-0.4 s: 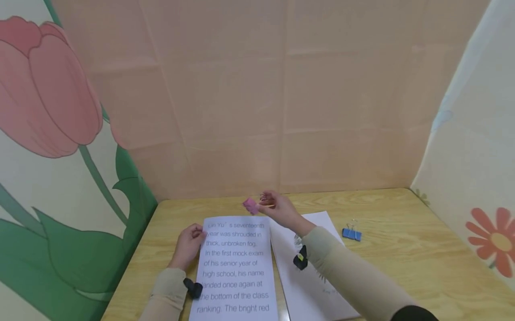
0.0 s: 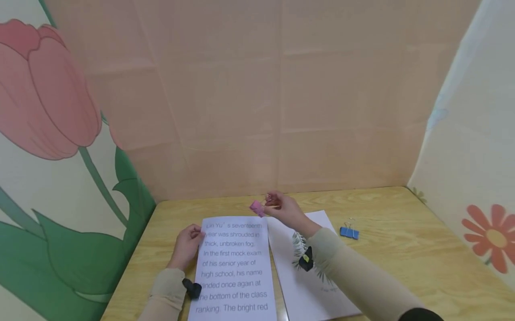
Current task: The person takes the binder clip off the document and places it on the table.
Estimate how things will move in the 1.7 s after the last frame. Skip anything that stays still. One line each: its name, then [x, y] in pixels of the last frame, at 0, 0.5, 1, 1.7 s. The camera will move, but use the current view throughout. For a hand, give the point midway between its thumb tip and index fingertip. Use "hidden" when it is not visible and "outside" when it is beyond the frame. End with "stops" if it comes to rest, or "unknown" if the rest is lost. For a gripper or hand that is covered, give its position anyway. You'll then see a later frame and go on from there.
pink binder clip: [257, 208] [270, 210] [287, 214] hidden
right hand: [274, 202] [286, 204] [303, 207] unknown

